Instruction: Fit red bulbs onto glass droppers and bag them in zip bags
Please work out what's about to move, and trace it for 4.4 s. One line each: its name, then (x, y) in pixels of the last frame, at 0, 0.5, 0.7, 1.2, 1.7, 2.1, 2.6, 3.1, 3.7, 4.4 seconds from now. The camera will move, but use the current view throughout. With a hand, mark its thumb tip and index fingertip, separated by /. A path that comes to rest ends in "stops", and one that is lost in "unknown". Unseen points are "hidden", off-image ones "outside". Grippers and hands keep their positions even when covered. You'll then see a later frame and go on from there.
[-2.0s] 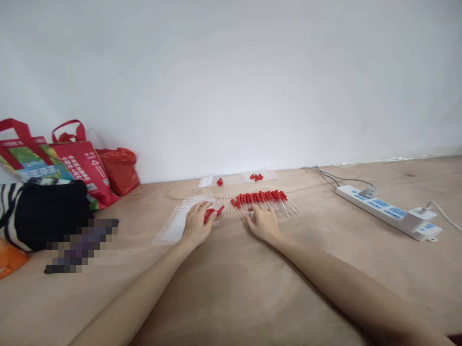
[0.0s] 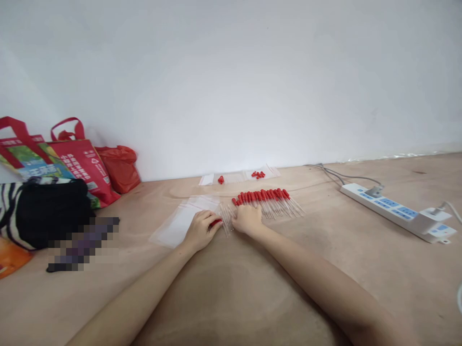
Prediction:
red rubber bulb: (215, 222) (214, 219) (221, 222) (223, 222) (223, 223) (222, 226) (224, 226) (227, 230) (232, 229) (231, 222)
clear glass dropper tube: hidden hidden (235, 226) (235, 237) (244, 231) (241, 221) (236, 223) (238, 229) (243, 228) (243, 222)
left hand: (222, 222)/(224, 221) (217, 221)/(217, 217) (225, 225)/(222, 223) (223, 224)/(228, 221) (224, 226)/(225, 224) (228, 228)/(226, 228) (227, 228)/(230, 227) (230, 231)/(232, 233) (235, 230)/(237, 233) (230, 223)/(231, 218)
right hand: (234, 217)/(238, 217) (251, 231)/(254, 234) (254, 230)/(256, 232) (239, 227)/(242, 221) (249, 235)/(247, 226) (248, 227)/(239, 224) (243, 228)/(232, 225) (243, 230)/(242, 233) (246, 228)/(246, 231) (252, 223)/(246, 223)

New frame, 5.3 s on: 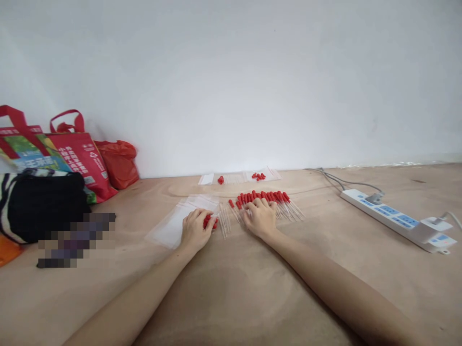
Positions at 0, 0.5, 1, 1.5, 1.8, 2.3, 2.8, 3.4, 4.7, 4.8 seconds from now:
red rubber bulb: hidden (203, 214) (205, 215) (221, 219) (226, 222) (228, 221) (228, 224) (231, 230) (239, 200) (238, 200)
clear glass dropper tube: hidden (229, 222) (248, 218) (241, 225) (240, 224) (243, 220) (241, 226) (242, 229) hidden hidden
left hand: (213, 217)/(213, 216) (204, 215)/(207, 213) (214, 226)/(215, 223) (224, 223)/(223, 213) (229, 225)/(223, 222) (230, 226)/(223, 226) (231, 227)/(235, 223) (232, 230)/(236, 231) (203, 234)/(207, 227) (204, 234)/(207, 229)
right hand: (245, 211)/(246, 211) (233, 211)/(236, 211) (249, 218)/(249, 220) (252, 229)/(243, 227) (252, 227)/(247, 228) (252, 226)/(247, 227) (249, 230)/(243, 231) (253, 229)/(244, 228) (241, 205)/(241, 204) (238, 205)/(239, 204)

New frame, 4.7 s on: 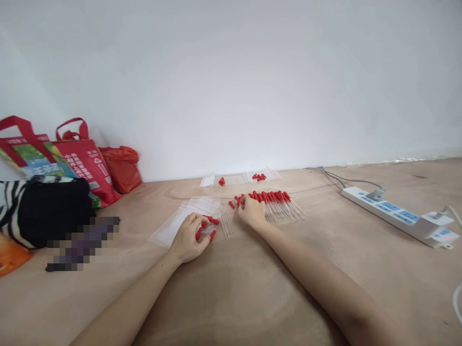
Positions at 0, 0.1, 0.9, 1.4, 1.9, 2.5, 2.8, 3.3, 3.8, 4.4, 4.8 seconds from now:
red rubber bulb: (212, 235) (213, 235) (213, 228) (229, 229) (233, 227) (235, 234) (235, 236) (235, 240) (238, 211) (234, 202) hidden
clear glass dropper tube: hidden hidden (226, 225) (253, 222) (246, 226) (245, 232) (247, 233) (246, 238) (247, 219) hidden hidden
left hand: (205, 235)/(210, 228) (207, 235)/(210, 230) (212, 230)/(211, 230) (231, 228)/(233, 228) (236, 228)/(237, 228) (238, 234)/(240, 237) (239, 237)/(240, 241) (241, 239)/(242, 243) (222, 223)/(223, 216) (212, 223)/(214, 216) (217, 221)/(218, 219)
right hand: (242, 206)/(243, 204) (240, 206)/(240, 205) (228, 217)/(231, 219) (257, 223)/(254, 224) (255, 231)/(251, 230) (261, 232)/(248, 231) (256, 234)/(249, 236) (251, 237)/(251, 243) (250, 222)/(250, 229) (235, 207)/(237, 206) (231, 217)/(232, 217)

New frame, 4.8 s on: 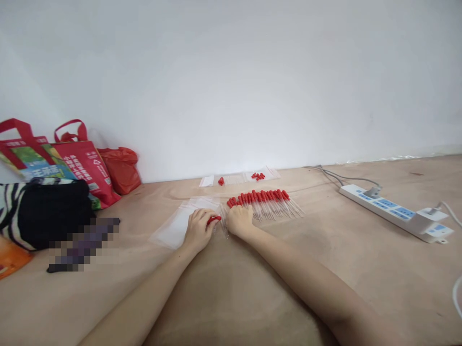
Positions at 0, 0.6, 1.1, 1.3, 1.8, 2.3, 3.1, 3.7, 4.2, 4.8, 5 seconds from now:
red rubber bulb: (216, 218) (231, 228) (233, 227) (233, 227) (233, 225) (234, 232) (235, 239) (244, 200) (234, 202) hidden hidden
clear glass dropper tube: (227, 229) (256, 222) (247, 225) (246, 230) (246, 225) (248, 232) (247, 237) (250, 210) hidden hidden hidden
red rubber bulb: (207, 216) (207, 216) (207, 216) (207, 216) (207, 216) (207, 216) (207, 216) (205, 216) (203, 216) (211, 216) (203, 207)
left hand: (216, 220)/(217, 218) (233, 231)/(229, 227) (235, 231)/(228, 228) (237, 230)/(231, 226) (237, 229)/(237, 223) (237, 234)/(240, 233) (241, 238)/(243, 240) (208, 215)/(206, 212) (207, 217)/(207, 213) (212, 216)/(215, 213) (203, 209)/(205, 204)
right hand: (231, 216)/(232, 216) (261, 228)/(253, 225) (258, 232)/(250, 231) (255, 235)/(248, 233) (256, 232)/(249, 231) (257, 234)/(248, 234) (256, 239)/(248, 241) (252, 208)/(251, 204) (236, 207)/(239, 208) (225, 212)/(227, 213) (232, 211)/(232, 211)

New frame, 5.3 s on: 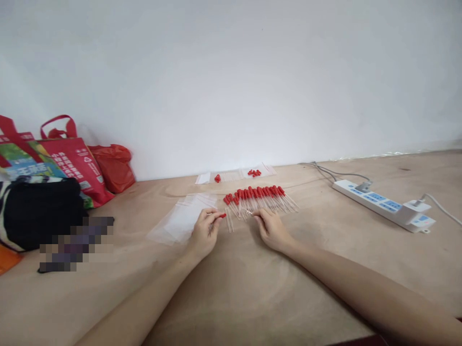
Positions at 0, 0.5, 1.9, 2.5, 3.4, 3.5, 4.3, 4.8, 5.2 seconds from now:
red rubber bulb: (220, 216) (232, 226) (234, 234) (235, 195) hidden hidden hidden hidden hidden
clear glass dropper tube: (250, 213) (245, 226) (243, 234) hidden hidden hidden hidden hidden hidden
red rubber bulb: (205, 218) (205, 218) (205, 218) (205, 218) (207, 214) (208, 215) (234, 226) (236, 233) (238, 238)
clear glass dropper tube: hidden hidden hidden (227, 222) (224, 221) (225, 221) (241, 223) (240, 231) (242, 235)
left hand: (219, 219)/(224, 216) (234, 230)/(237, 228) (238, 236)/(242, 236) (206, 224)/(204, 218) (206, 217)/(207, 216) (207, 216)/(208, 214) (231, 229)/(232, 229) (233, 233)/(234, 236) (235, 237)/(235, 241)
right hand: (257, 220)/(251, 219) (255, 231)/(252, 231) (249, 238)/(250, 240) (237, 201)/(238, 200) (224, 215)/(230, 212) (228, 218)/(231, 216) (252, 228)/(246, 227) (251, 232)/(243, 234) (256, 232)/(243, 234)

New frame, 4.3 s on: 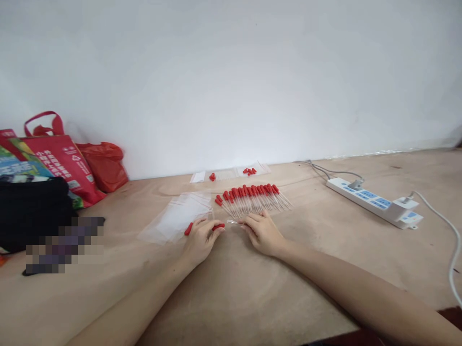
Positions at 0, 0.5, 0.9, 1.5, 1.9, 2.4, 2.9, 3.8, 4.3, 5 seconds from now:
red rubber bulb: (219, 226) (220, 232) (224, 237) (224, 239) (218, 226) (218, 194) hidden hidden hidden hidden
clear glass dropper tube: (233, 222) (233, 230) (234, 233) (234, 237) (228, 230) hidden hidden hidden hidden hidden
red rubber bulb: (188, 229) (188, 229) (188, 229) (188, 229) (189, 227) (189, 226) (188, 216) (220, 226) (221, 232) (220, 240)
clear glass dropper tube: hidden hidden hidden hidden hidden (212, 218) (209, 220) (232, 225) (232, 231) (233, 235)
left hand: (223, 228)/(224, 228) (225, 232)/(226, 235) (227, 236)/(228, 240) (229, 239)/(230, 243) (221, 230)/(222, 222) (195, 223)/(192, 217) (193, 217)/(194, 213) (221, 228)/(225, 226) (224, 233)/(227, 236) (228, 240)/(228, 243)
right hand: (244, 227)/(238, 226) (244, 231)/(236, 232) (248, 230)/(236, 233) (240, 237)/(237, 241) (236, 234)/(235, 239) (224, 200)/(225, 203) (209, 213)/(217, 212) (243, 229)/(239, 229) (243, 233)/(237, 234) (241, 235)/(237, 238)

